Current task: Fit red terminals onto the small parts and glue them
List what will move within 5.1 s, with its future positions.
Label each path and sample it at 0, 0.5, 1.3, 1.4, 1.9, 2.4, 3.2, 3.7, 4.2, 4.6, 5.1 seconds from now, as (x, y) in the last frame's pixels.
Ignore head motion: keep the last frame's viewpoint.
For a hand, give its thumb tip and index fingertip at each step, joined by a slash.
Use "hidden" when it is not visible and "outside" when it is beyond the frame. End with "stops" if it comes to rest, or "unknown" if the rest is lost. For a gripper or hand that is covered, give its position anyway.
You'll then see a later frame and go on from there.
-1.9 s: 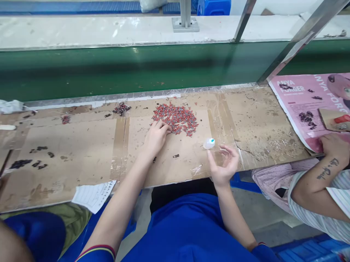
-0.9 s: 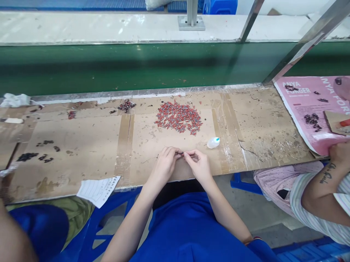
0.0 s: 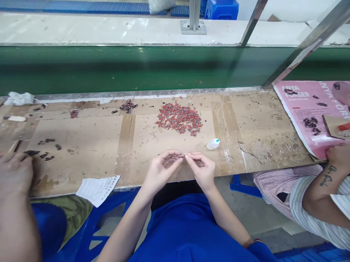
small glue bottle with teal nozzle: (213, 144) (213, 144) (213, 144) (213, 144) (213, 144) (209, 146) (195, 146) (195, 145) (195, 146) (196, 146) (205, 143)
small black part: (183, 156) (182, 160) (188, 157) (198, 157) (237, 141) stops
small black part: (159, 156) (159, 156) (159, 156) (159, 156) (170, 153) (178, 150) (179, 147) (178, 147) (178, 147) (179, 148) (178, 151)
tiny red terminal: (182, 156) (180, 159) (187, 157) (196, 156) hidden hidden hidden hidden hidden hidden hidden
left hand: (184, 160)/(182, 155) (184, 163)/(180, 158) (190, 159)/(185, 153) (195, 161)/(189, 150) (158, 156)/(162, 156) (175, 150)/(180, 152) (176, 148)/(178, 147) (175, 149)/(178, 148) (176, 149)/(177, 148) (176, 148)/(177, 148) (169, 136)/(169, 136)
right hand: (185, 157)/(185, 158) (185, 161)/(185, 161) (190, 159)/(191, 153) (200, 158)/(201, 153) (210, 151)/(217, 139) (207, 150)/(205, 146) (194, 143)/(193, 146) (194, 142)/(192, 145) (194, 143)/(192, 145) (196, 142)/(194, 146) (198, 147)/(209, 143)

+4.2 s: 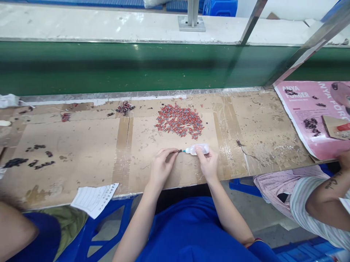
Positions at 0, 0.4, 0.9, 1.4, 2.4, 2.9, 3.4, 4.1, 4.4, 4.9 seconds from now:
small glue bottle with teal nozzle: (197, 150) (198, 150) (207, 147) (209, 154) stops
small black part: (179, 151) (180, 151) (179, 155) (179, 155) (180, 154) (184, 160) (186, 167) (186, 171) (193, 167) (220, 148)
tiny red terminal: hidden hidden hidden hidden (191, 163) (186, 160) (186, 166) (187, 170) hidden hidden
left hand: (177, 153)/(178, 152) (177, 153)/(178, 152) (170, 140)/(170, 139) (170, 136)/(170, 137) (174, 154)/(175, 149) (179, 160)/(182, 160) (182, 168)/(184, 165) (186, 170)/(185, 169) (188, 169)/(187, 160) (57, 149)/(46, 150)
right hand: (196, 147)/(194, 149) (198, 146)/(196, 150) (200, 151)/(211, 146) (198, 156)/(213, 146) (193, 164)/(189, 162) (189, 162)/(186, 161) (188, 167)/(185, 167) (188, 170)/(185, 167) (197, 168)/(194, 166) (237, 140)/(235, 134)

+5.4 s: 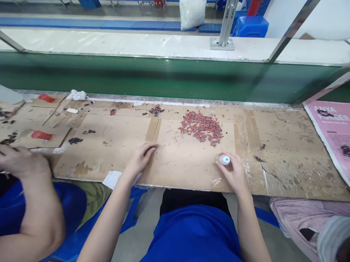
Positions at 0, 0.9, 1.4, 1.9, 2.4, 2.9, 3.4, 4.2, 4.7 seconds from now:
small glue bottle with teal nozzle: (225, 160) (229, 167) (228, 166) (224, 164) (220, 164) (220, 164) (218, 164) (228, 160) (229, 160)
small bunch of black parts: (149, 151) (172, 156) stops
left hand: (154, 148)/(157, 147) (189, 168)/(199, 171) (196, 169)/(200, 170) (198, 164)/(199, 161) (195, 162)/(198, 159) (196, 163)/(198, 159) (196, 164)/(198, 159) (197, 145)/(198, 146) (197, 146)/(199, 148)
right hand: (216, 162)/(218, 154) (224, 170)/(227, 164) (228, 161)/(224, 162) (221, 161)/(220, 164) (216, 162)/(215, 164) (216, 161)/(215, 164) (215, 162)/(215, 165) (219, 161)/(231, 157) (216, 169)/(216, 166)

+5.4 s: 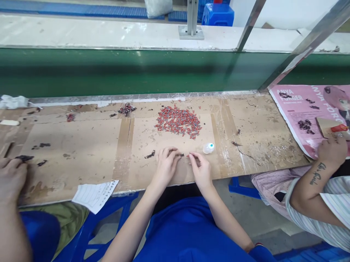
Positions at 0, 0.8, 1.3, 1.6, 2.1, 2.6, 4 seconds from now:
small glue bottle with teal nozzle: (208, 148) (208, 148) (208, 148) (208, 148) (208, 148) (204, 151) (194, 154)
small black part: (181, 155) (182, 159) (182, 160) (185, 162) (209, 152) (231, 142) (231, 142)
small black part: hidden hidden (165, 156) (165, 156) (165, 156) (176, 158) (176, 158)
tiny red terminal: (189, 154) (183, 158) (183, 160) (186, 162) hidden hidden hidden
left hand: (178, 157)/(181, 155) (181, 160)/(182, 160) (181, 162)/(183, 161) (186, 164)/(187, 164) (162, 152)/(163, 152) (173, 158)/(177, 158) (173, 159)/(174, 157)
right hand: (189, 155)/(186, 154) (184, 159)/(181, 156) (183, 161)/(181, 159) (188, 163)/(185, 161) (225, 147)/(230, 138) (199, 158)/(203, 152) (191, 152)/(192, 155)

